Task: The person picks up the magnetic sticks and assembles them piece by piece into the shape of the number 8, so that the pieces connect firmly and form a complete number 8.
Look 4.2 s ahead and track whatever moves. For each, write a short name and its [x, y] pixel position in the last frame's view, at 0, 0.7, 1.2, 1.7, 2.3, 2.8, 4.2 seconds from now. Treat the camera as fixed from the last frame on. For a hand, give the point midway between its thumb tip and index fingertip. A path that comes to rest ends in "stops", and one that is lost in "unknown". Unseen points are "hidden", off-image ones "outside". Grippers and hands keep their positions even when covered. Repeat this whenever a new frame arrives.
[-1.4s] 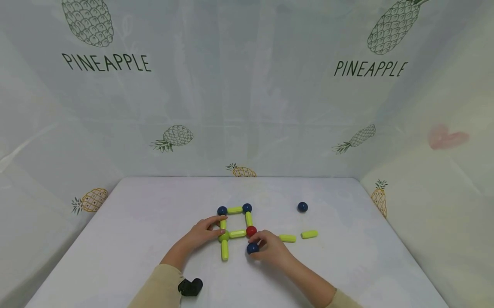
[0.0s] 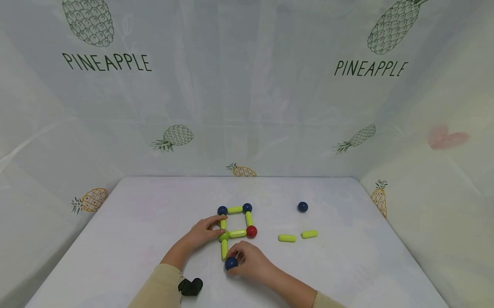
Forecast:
right hand: [227, 270] [223, 273] [222, 272] [236, 261] [259, 248] [273, 242] [284, 243]

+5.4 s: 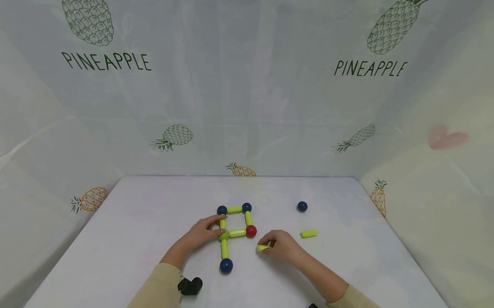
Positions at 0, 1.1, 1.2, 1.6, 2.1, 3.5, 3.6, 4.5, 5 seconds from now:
lime green magnetic stick: [264, 248] [247, 259] [246, 260] [242, 262] stops
right hand: [261, 253] [243, 266] [241, 267] [238, 269] [236, 269] [257, 248] [260, 244] [287, 220] [296, 213]

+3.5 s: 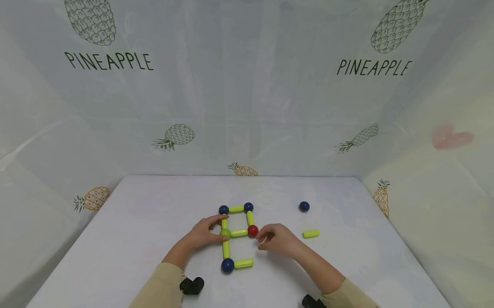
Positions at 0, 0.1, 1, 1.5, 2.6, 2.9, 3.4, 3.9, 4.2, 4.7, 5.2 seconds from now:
blue magnetic ball: [304, 206] [304, 206] [304, 206] hidden [304, 207] [304, 207] [304, 207] [299, 212] [294, 216] [285, 224] [279, 233]
right hand: [258, 248] [262, 244] [289, 221] [298, 213] [307, 208] [307, 208] [306, 209] [300, 214] [294, 219] [285, 228] [277, 238]

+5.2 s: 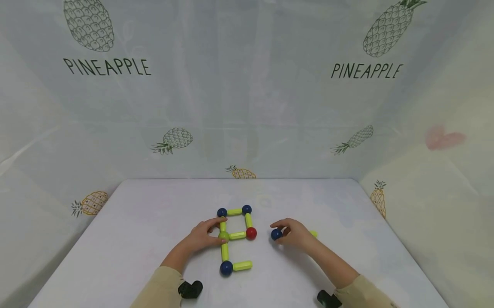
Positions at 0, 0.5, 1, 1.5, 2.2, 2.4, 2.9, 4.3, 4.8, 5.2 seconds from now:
blue magnetic ball: [276, 234] [271, 243] [267, 250] [264, 256] [260, 260] stops
right hand: [275, 239] [268, 248] [264, 257] [261, 263] [256, 268] [256, 269] [255, 270] [284, 248] [299, 239] [307, 236]

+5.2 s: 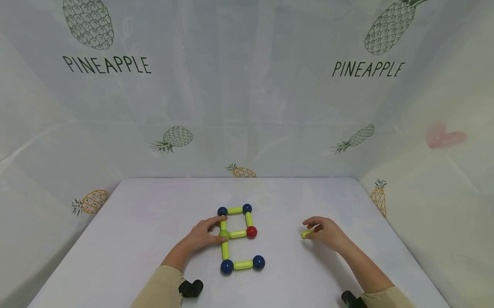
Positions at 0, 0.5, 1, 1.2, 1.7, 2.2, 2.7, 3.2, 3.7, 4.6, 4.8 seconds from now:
lime green magnetic stick: [309, 234] [309, 234] [309, 234] [308, 234] [305, 235] [295, 239] [285, 244] [274, 246] [265, 244] [259, 243] [257, 243]
right hand: [307, 235] [311, 235] [310, 239] [310, 240] [306, 242] [296, 246] [284, 251] [273, 253] [264, 250] [259, 244] [257, 244]

